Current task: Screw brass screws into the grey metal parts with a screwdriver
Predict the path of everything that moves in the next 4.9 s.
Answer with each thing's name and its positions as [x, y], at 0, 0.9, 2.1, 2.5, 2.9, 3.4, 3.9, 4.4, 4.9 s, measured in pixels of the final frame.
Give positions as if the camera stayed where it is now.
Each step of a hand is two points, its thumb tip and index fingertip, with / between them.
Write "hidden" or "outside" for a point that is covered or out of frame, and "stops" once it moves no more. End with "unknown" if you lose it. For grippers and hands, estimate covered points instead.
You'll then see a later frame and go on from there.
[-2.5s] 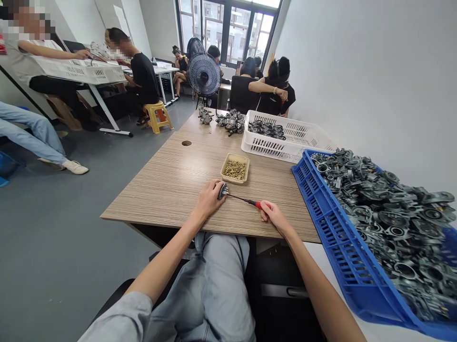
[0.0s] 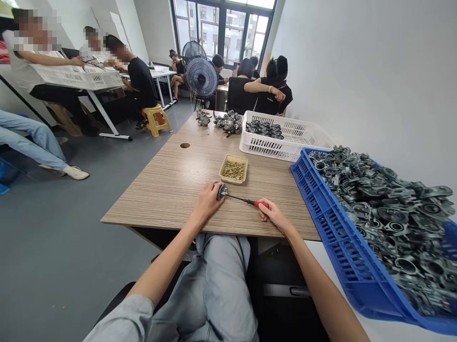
red-handled screwdriver: [249, 201] [250, 201] [251, 198] [252, 199] [252, 198] [252, 197] [252, 199] [264, 196] [257, 196]
left hand: [223, 195]/[224, 185] [222, 195]/[224, 185] [224, 197]/[224, 186] [226, 197]/[224, 186] [225, 197]/[224, 185] [226, 196]/[224, 185] [225, 196]/[224, 185] [224, 194]/[220, 183] [209, 182]/[213, 184]
right hand: [257, 203]/[257, 207] [258, 202]/[258, 208] [262, 200]/[262, 206] [262, 200]/[262, 206] [263, 200]/[262, 206] [263, 199]/[261, 205] [262, 200]/[260, 206] [269, 199]/[270, 204] [229, 204]/[241, 188]

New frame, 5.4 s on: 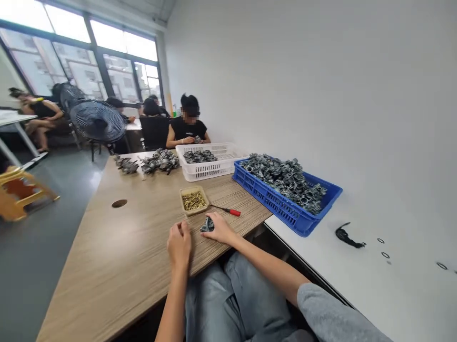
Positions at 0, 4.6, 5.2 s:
right hand: [201, 235]/[203, 215] [282, 193]/[283, 191] [287, 181]/[288, 181]

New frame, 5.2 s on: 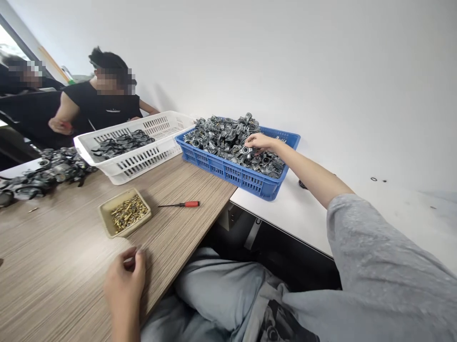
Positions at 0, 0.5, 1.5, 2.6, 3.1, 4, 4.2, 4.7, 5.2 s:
grey metal part: [247, 151] [189, 192] [141, 249] [135, 247] [153, 230] [153, 232] [158, 233] stops
left hand: [142, 251]/[138, 252] [144, 254]/[139, 252] [148, 256]/[134, 249] [123, 262]/[121, 253] [167, 230]/[162, 223] [144, 233]/[143, 228] [131, 231]/[134, 229] [141, 219]/[144, 219] [111, 226]/[115, 223]
right hand: [241, 148]/[243, 147] [193, 196]/[182, 188] [169, 219]/[163, 211] [191, 210]/[190, 207] stops

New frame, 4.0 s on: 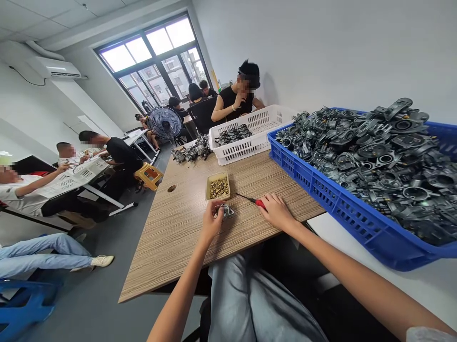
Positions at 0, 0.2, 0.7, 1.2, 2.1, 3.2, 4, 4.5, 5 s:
left hand: [222, 207]/[223, 203] [217, 201]/[218, 200] [224, 195]/[226, 196] [210, 191]/[212, 190] [220, 189]/[220, 189] [222, 192]/[225, 191] [225, 191]/[225, 191] [226, 203]/[228, 202] [231, 217]/[234, 216]

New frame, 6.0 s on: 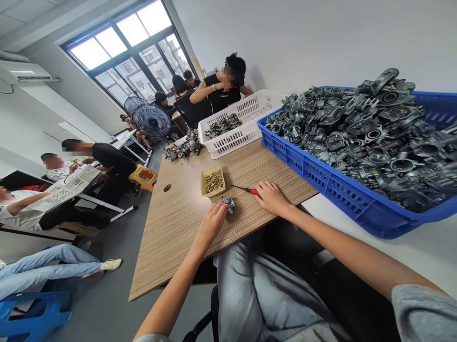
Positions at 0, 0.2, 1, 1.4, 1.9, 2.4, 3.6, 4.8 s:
red-handled screwdriver: [247, 190] [247, 190] [250, 178] [248, 182] [247, 190] [245, 194] [246, 197] [247, 198]
left hand: [227, 210]/[230, 209] [227, 209]/[229, 206] [234, 202]/[231, 194] stops
right hand: [256, 195]/[256, 193] [256, 195]/[257, 193] [259, 181]/[256, 180] [258, 181]/[251, 177] [259, 188]/[248, 188] [260, 190]/[244, 196] [247, 199]/[254, 195] [249, 197]/[261, 193]

